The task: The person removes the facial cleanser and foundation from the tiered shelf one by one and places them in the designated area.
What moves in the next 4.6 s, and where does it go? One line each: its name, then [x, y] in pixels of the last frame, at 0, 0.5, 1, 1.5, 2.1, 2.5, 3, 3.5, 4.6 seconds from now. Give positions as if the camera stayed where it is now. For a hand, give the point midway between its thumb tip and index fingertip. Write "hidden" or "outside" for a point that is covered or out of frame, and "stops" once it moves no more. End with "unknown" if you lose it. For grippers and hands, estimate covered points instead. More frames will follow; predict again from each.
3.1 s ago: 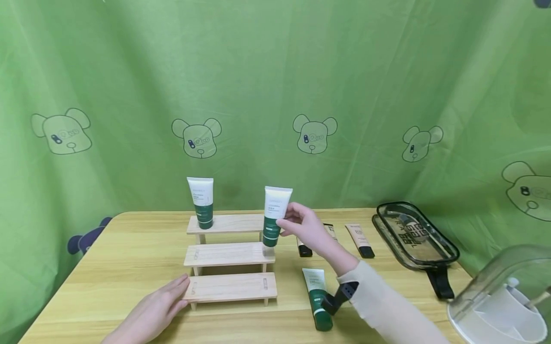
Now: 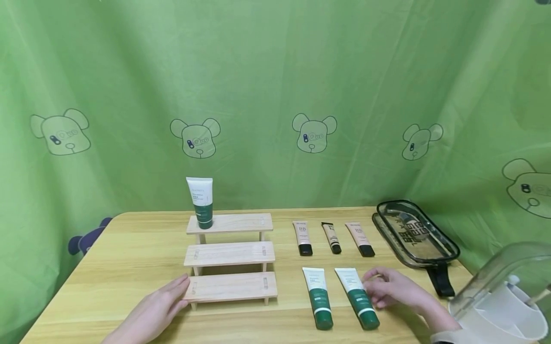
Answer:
green and white facial cleanser tube: [201, 203] [201, 203] [201, 203] [201, 203] [201, 203] [202, 203] [203, 203] [207, 204] [259, 229]
right hand: [375, 280] [369, 250] [328, 222] [286, 210] [234, 203] [221, 204] [218, 208] [222, 210] [271, 233]

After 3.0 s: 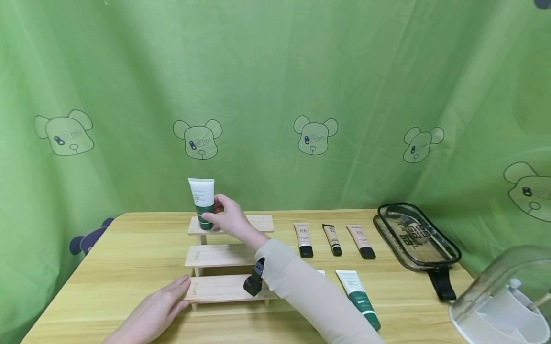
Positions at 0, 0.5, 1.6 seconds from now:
green and white facial cleanser tube: [204, 204] [208, 205] [260, 230]
right hand: [220, 209] [224, 211] [272, 234]

